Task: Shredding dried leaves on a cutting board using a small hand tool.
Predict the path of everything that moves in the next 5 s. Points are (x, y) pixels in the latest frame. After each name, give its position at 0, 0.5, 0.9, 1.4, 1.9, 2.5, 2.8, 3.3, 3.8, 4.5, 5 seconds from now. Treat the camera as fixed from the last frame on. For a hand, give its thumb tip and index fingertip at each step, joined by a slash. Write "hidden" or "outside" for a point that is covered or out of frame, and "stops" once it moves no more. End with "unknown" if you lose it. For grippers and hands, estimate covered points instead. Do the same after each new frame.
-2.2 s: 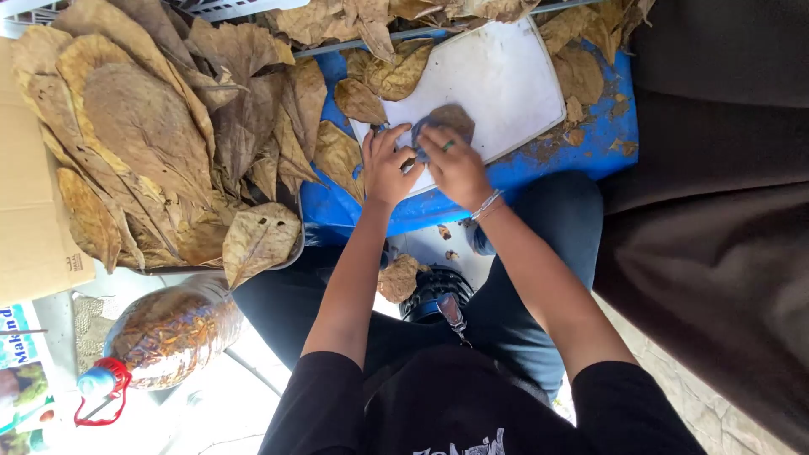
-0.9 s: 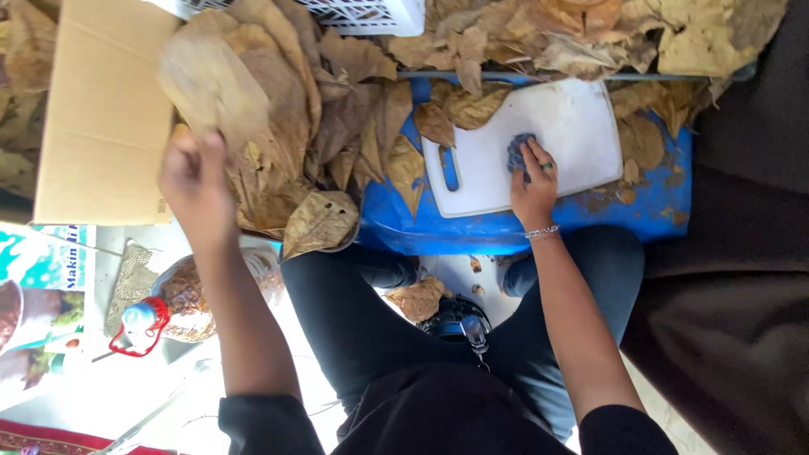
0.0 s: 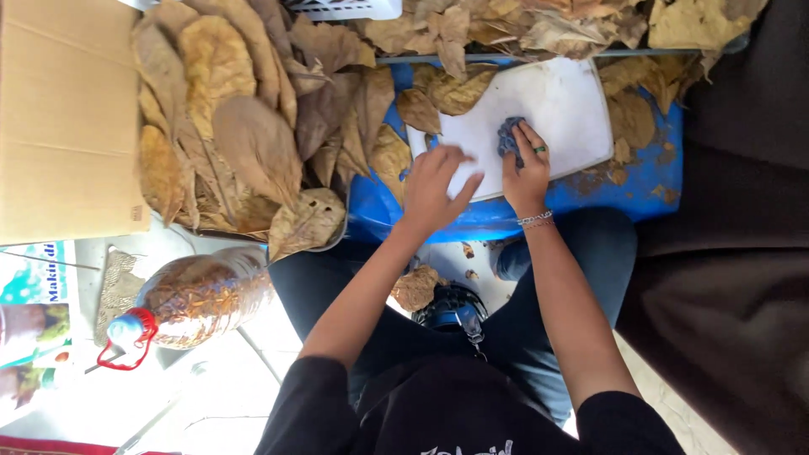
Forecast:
crumpled blue-grey cloth: (509, 136) (513, 141) (519, 137) (506, 140) (516, 138) (483, 154) (529, 127) (541, 123) (539, 120) (488, 150) (497, 145)
pointed yellow-brown leaf: (459, 91) (467, 94) (490, 131) (497, 148) (498, 149) (515, 142) (504, 154) (508, 153) (508, 153) (521, 140) (521, 139)
ragged golden-brown leaf: hidden hidden (458, 95) (486, 102) (486, 102) (486, 102) (505, 92) (565, 77) stops
left hand: (481, 176)/(474, 157) (468, 124)/(455, 97) (482, 164)/(475, 151) (482, 165)/(484, 162) (484, 170)/(477, 172) (480, 175)/(470, 175) (486, 172)/(482, 164) (489, 173)/(485, 154) (488, 174)/(486, 152) (481, 178)/(471, 172) (486, 174)/(485, 155)
right hand: (513, 148)/(513, 124) (513, 152)/(513, 128) (523, 149)/(524, 122) (511, 153)/(506, 131) (516, 152)/(512, 129) (489, 168)/(480, 149) (533, 142)/(529, 116) (544, 143)/(540, 116) (543, 143)/(540, 113) (503, 173)/(487, 148) (506, 163)/(493, 141)

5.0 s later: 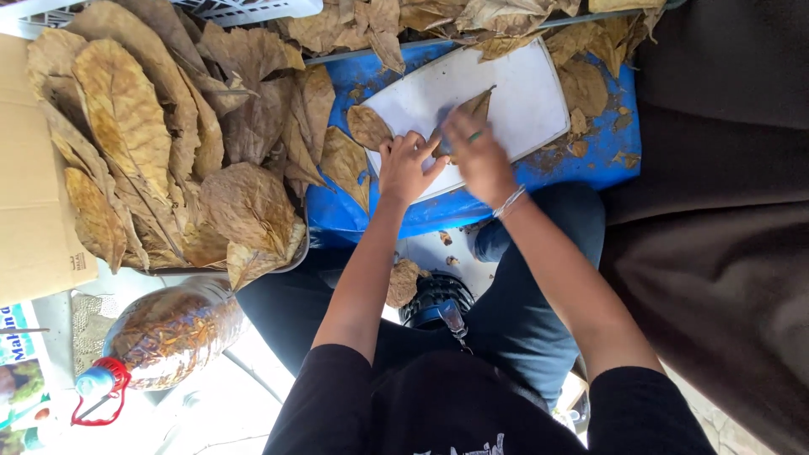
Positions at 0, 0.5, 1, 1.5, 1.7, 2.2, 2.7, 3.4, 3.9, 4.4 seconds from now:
crumpled blue-grey cloth: (447, 126) (514, 93) (514, 94) (524, 89) (502, 95) (455, 128) (439, 136) (498, 102) (487, 107) (480, 116)
pointed yellow-brown leaf: (471, 116) (458, 126) (461, 146) (456, 134) (456, 135) (444, 137) (466, 123) (447, 132) (174, 214) (24, 93)
left hand: (445, 158)/(440, 138) (443, 156)/(436, 139) (431, 155)/(429, 139) (430, 165)/(429, 153) (440, 159)/(432, 154) (444, 162)/(434, 146) (440, 166)/(427, 156) (432, 157)/(422, 150) (212, 244)/(216, 261) (44, 114)/(18, 121)
right hand: (461, 144)/(443, 123) (515, 108)/(517, 82) (511, 113)/(520, 82) (518, 109)/(530, 78) (502, 121)/(503, 84) (465, 143)/(452, 120) (445, 151)/(433, 135) (502, 115)/(505, 87) (493, 119)/(492, 90) (485, 131)/(485, 105)

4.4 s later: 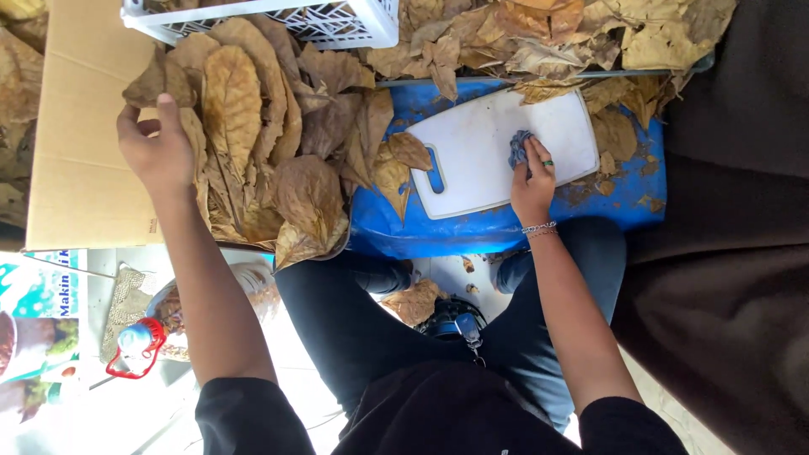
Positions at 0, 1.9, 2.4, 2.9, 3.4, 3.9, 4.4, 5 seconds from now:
crumpled blue-grey cloth: (520, 149) (512, 133) (513, 133) (532, 144) (583, 171) (555, 189) (558, 184) (564, 169)
pointed yellow-brown leaf: (158, 81) hidden hidden hidden (166, 119) stops
pale tan dried leaf: hidden hidden hidden outside (501, 189) (478, 279) stops
right hand: (522, 163)/(525, 141) (516, 140)/(510, 123) (518, 139)/(510, 123) (534, 152)/(531, 134) (591, 175)/(586, 159) (563, 191)/(559, 173) (564, 191)/(564, 174) (571, 177)/(569, 161)

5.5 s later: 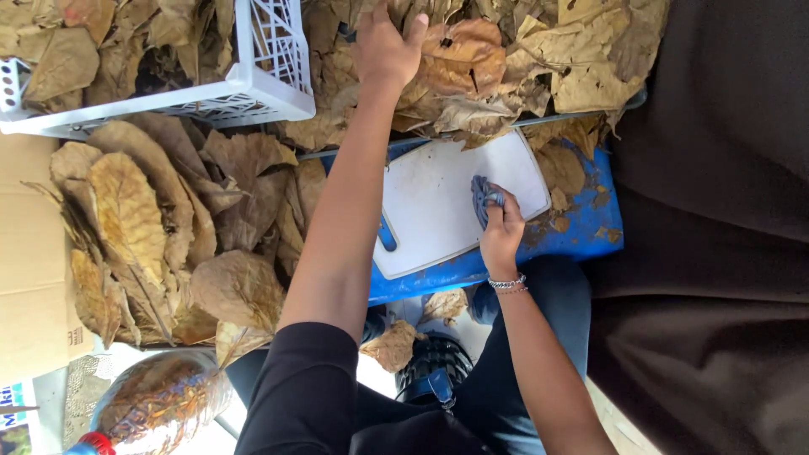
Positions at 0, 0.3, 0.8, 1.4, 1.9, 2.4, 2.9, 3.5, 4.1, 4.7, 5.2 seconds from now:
crumpled blue-grey cloth: (484, 198) (481, 198) (484, 198) (490, 221) (424, 237) (407, 225) (415, 222) (412, 221) (457, 197) (432, 208) (421, 215)
teardrop-shaped brown leaf: hidden hidden hidden (439, 227) (435, 207) (434, 210) (440, 210) (443, 210) (433, 214) (439, 208) (445, 208)
left hand: (419, 20)/(385, 1) (408, 11)/(386, 12) outside/(400, 3) (426, 235)/(428, 246) (407, 226)/(407, 232) (408, 235)/(408, 240) stops
right hand: (491, 206)/(487, 188) (487, 205)/(484, 186) (490, 204)/(488, 186) (497, 227)/(490, 210) (425, 244)/(417, 229) (409, 238)/(399, 226) (419, 233)/(410, 221) (418, 235)/(409, 221) (454, 213)/(448, 196) (436, 228)/(423, 211) (425, 231)/(417, 214)

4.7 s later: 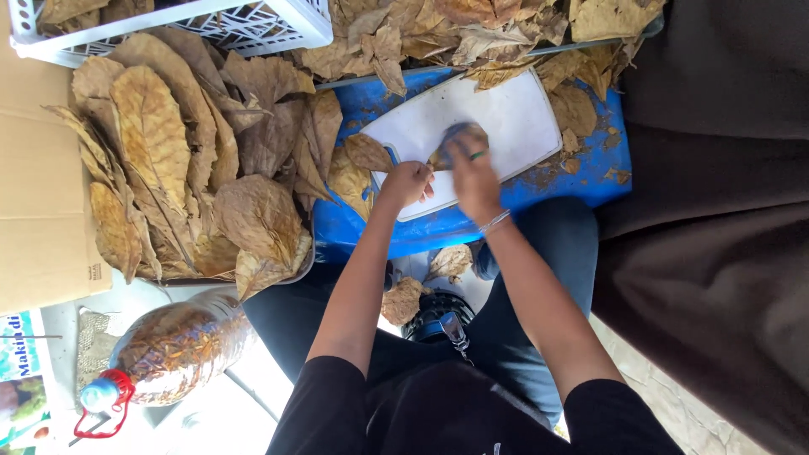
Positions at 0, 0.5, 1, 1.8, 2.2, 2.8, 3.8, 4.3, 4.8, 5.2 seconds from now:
crumpled blue-grey cloth: (455, 139) (444, 147) (501, 124) (495, 121) (450, 152) (463, 143) (464, 142) (466, 145) (472, 157) (446, 170)
teardrop-shaped brown leaf: (460, 143) (466, 142) (460, 142) (460, 146) (466, 140) (460, 158) (459, 160) (458, 159) (465, 153) (474, 154)
left hand: (427, 172)/(433, 185) (428, 170)/(430, 184) (429, 167)/(428, 173) (449, 173)/(440, 178) (437, 178)/(436, 177) stops
right hand: (458, 161)/(446, 142) (446, 165)/(440, 146) (503, 135)/(504, 111) (497, 135)/(499, 110) (456, 166)/(445, 146) (456, 149)/(461, 134) (464, 150)/(466, 137) (459, 159)/(459, 146) (469, 168)/(473, 155) (442, 183)/(443, 167)

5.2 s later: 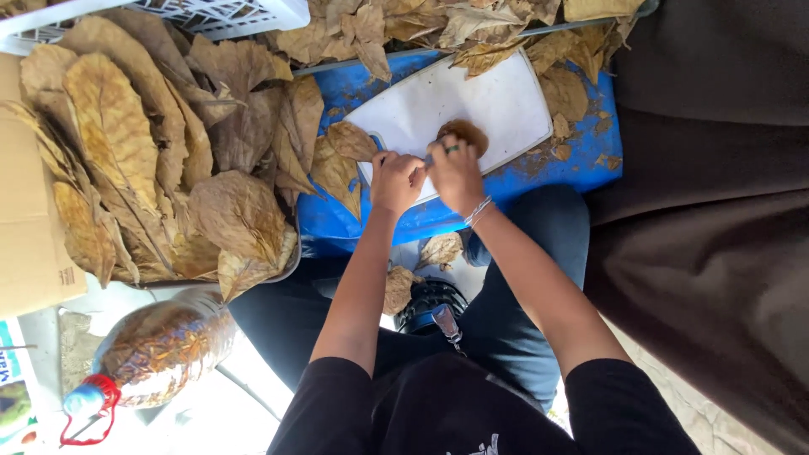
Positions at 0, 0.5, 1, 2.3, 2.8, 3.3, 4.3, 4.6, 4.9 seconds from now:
crumpled blue-grey cloth: (435, 154) (439, 127) (440, 121) (483, 157) (475, 155) (471, 157) (467, 148) stops
teardrop-shaped brown leaf: (463, 136) (451, 135) (442, 145) (337, 167) (145, 119) (146, 132) (151, 162) stops
left hand: (422, 164)/(422, 168) (424, 164)/(423, 168) (424, 166)/(421, 171) (338, 213)/(343, 215) (176, 179)/(165, 186) (162, 177)/(166, 189) outside outside outside
right hand: (431, 168)/(431, 152) (435, 158)/(431, 138) (437, 142)/(432, 130) (487, 151)/(485, 149) (477, 151)/(475, 149) (473, 153)/(470, 151) (469, 147)/(466, 139) (463, 147)/(461, 141) (462, 148)/(459, 139)

